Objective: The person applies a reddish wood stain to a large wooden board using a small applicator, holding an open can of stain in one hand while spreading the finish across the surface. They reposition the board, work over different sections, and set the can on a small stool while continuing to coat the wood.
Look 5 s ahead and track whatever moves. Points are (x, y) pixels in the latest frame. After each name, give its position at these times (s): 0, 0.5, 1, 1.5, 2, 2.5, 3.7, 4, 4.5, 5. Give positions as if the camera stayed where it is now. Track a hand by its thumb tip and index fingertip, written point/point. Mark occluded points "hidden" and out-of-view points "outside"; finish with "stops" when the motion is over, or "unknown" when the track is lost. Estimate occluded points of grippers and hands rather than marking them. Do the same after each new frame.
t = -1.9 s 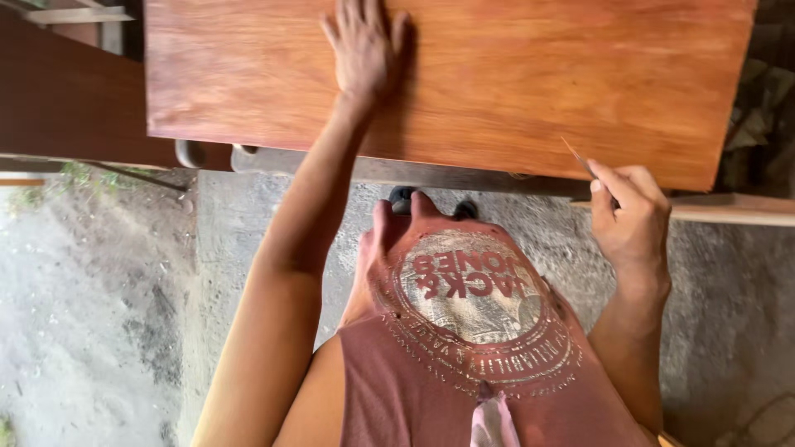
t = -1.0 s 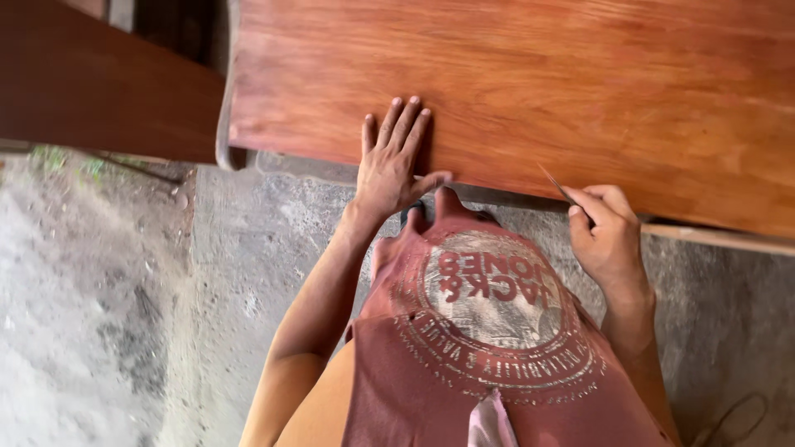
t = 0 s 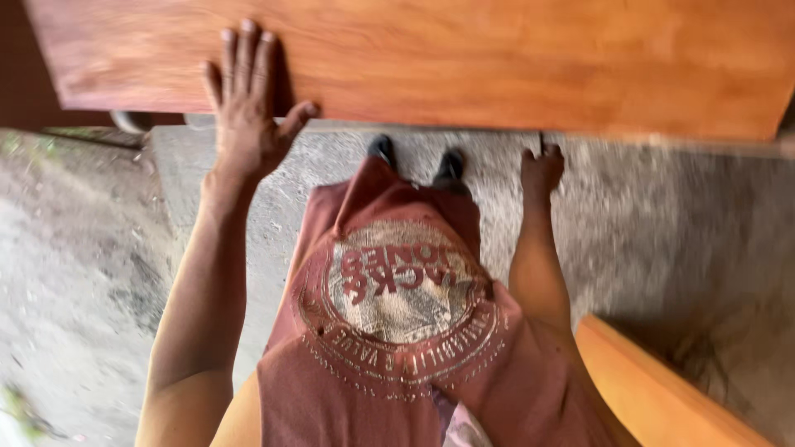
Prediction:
open yellow can of stain: hidden hidden (616, 184) (460, 130) (214, 67) (236, 85) (252, 92) (256, 96) (263, 103) (250, 103)
thin knife-like applicator: (542, 142) (534, 142) (522, 142) (498, 142) (222, 71) (232, 86) (384, 13) (364, 16) outside outside
left hand: (321, 107)/(266, 35) (345, 93)/(291, 33) (330, 88)/(301, 36) (307, 141)/(284, 22) (247, 100)/(153, 22) (265, 119)/(175, 37) (285, 126)/(209, 50) (290, 128)/(214, 55) (294, 136)/(217, 65) (285, 137)/(208, 64)
right hand: (525, 143)/(545, 140) (523, 57)/(532, 19) (630, 162)/(680, 190) (448, 159)/(518, 125) (263, 94)/(214, 57) (247, 97)/(241, 86) (409, 46)/(402, 19) (393, 43)/(386, 19) (422, 34)/(419, 12) (435, 41)/(421, 18)

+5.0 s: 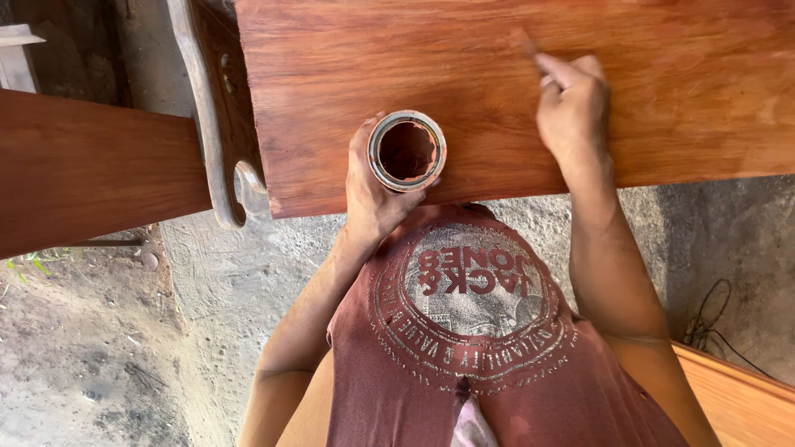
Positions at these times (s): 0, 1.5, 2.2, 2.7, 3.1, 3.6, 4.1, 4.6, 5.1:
open yellow can of stain: (406, 151) (422, 138) (420, 141) (412, 145) (406, 139) (405, 142) (382, 149) stops
thin knife-like applicator: (533, 52) (534, 20) (503, 72) (559, 55) (495, 69) (592, 39) (620, 30) (580, 17) (630, 4)
left hand: (433, 180)/(373, 120) (447, 168)/(390, 106) (444, 170)/(386, 108) (439, 174)/(378, 114) (436, 168)/(376, 107) (430, 172)/(372, 112) (415, 177)/(352, 118) stops
right hand: (546, 84)/(535, 67) (544, 44)/(541, 23) (534, 84)/(526, 71) (558, 85)/(561, 66) (527, 86)/(524, 66) (584, 67)/(580, 49) (611, 62)/(614, 41) (606, 40)/(606, 21) (625, 30)/(626, 10)

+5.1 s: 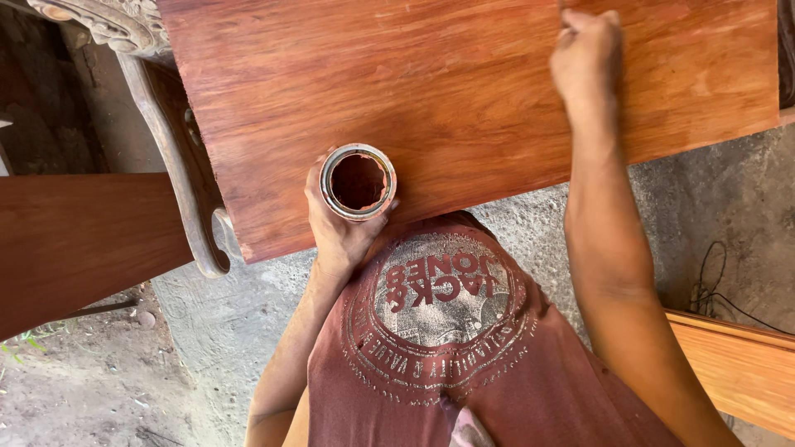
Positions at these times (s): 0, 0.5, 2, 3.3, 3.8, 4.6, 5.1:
orange-brown stained wooden board: (478, 84) (478, 84) (478, 84) (478, 84) (478, 84) (478, 84) (542, 88)
open yellow can of stain: (358, 181) (346, 184) (366, 165) (474, 191) (537, 199) hidden hidden
thin knife-like applicator: (563, 10) hidden (596, 169) (645, 188) (570, 162) hidden hidden
left hand: (394, 204)/(321, 158) (386, 205)/(316, 160) (469, 178)/(414, 146) (523, 234)/(519, 177) (575, 246)/(577, 180) (554, 235)/(526, 210) (422, 211)/(418, 199)
right hand: (563, 34)/(561, 16) (516, 87)/(508, 70) (643, 192)/(647, 168) (672, 217)/(673, 180) (576, 237)/(590, 176) (554, 93)/(561, 64) (787, 54)/(746, 14)

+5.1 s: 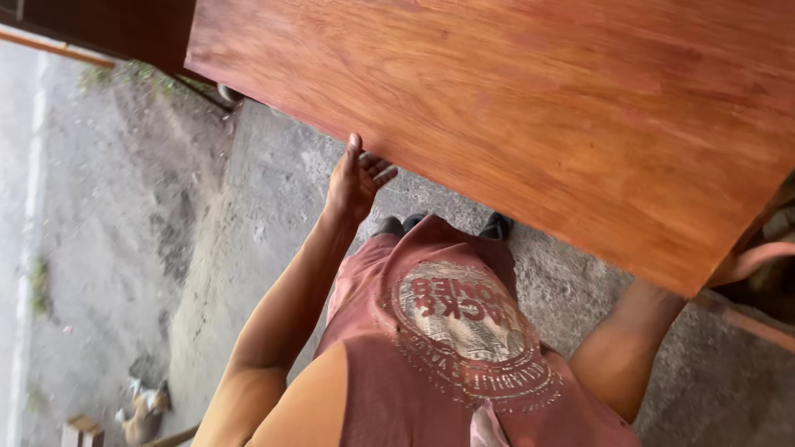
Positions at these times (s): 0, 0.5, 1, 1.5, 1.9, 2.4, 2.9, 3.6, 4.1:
orange-brown stained wooden board: (509, 99) (372, 107) (294, 246) outside outside outside outside outside outside
left hand: (351, 137)/(376, 138) (310, 134)/(329, 120) (241, 213)/(261, 187) outside/(330, 437) outside outside outside outside outside
right hand: (787, 236)/(788, 161) (541, 320)/(551, 285) outside/(453, 433) outside outside outside outside outside outside

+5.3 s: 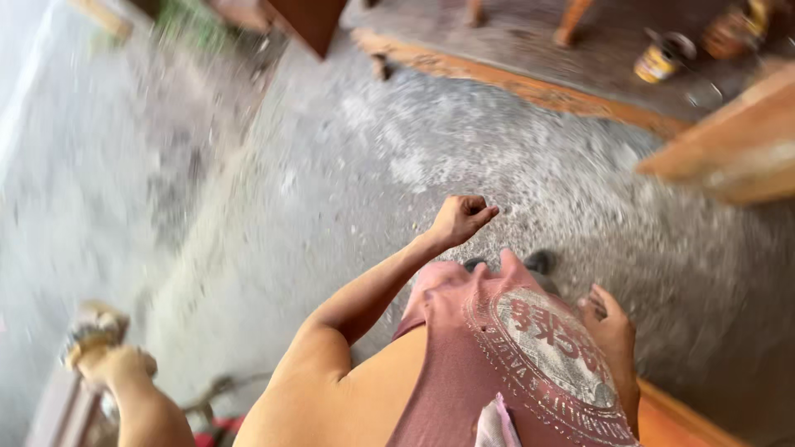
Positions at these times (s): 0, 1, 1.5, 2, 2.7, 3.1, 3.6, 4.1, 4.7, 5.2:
reddish wooden board with streaky grain: (308, 19) (308, 19) (308, 19) outside outside outside outside outside outside outside
left hand: (496, 210)/(478, 221) (360, 28)/(358, 20) outside outside outside outside outside outside outside outside
right hand: (579, 298)/(594, 279) (383, 7)/outside outside outside outside outside outside outside outside outside

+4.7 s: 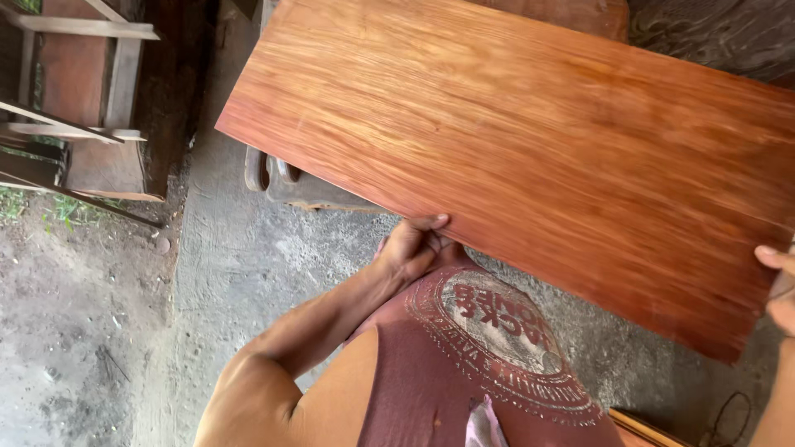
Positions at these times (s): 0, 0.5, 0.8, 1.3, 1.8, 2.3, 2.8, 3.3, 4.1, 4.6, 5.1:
reddish wooden board with streaky grain: (522, 149) (485, 127) (498, 110) (502, 94) stops
open yellow can of stain: hidden hidden hidden hidden hidden hidden (606, 284) (704, 224) (529, 144) (467, 131) (473, 135)
thin knife-like applicator: hidden hidden hidden hidden hidden hidden (652, 255) (787, 171) (658, 115) (580, 39) (538, 53)
left hand: (442, 217)/(448, 204) (471, 192)/(476, 189) (486, 157)/(494, 164) (513, 194)/(493, 144) (492, 197)/(485, 138) (491, 195)/(484, 134) (503, 188)/(497, 134) (579, 179)/(581, 127) (550, 155)/(534, 91) (514, 139)/(470, 99) (516, 142)/(471, 102)
right hand: (740, 245)/(743, 243) (702, 169)/(711, 170) (727, 99)/(724, 102) (730, 180)/(736, 177) (579, 154)/(587, 139) (572, 178)/(580, 159) (641, 259)/(648, 243) (759, 190)/(792, 151) (686, 132)/(678, 108) (598, 53)/(588, 36) (569, 59)/(555, 47)

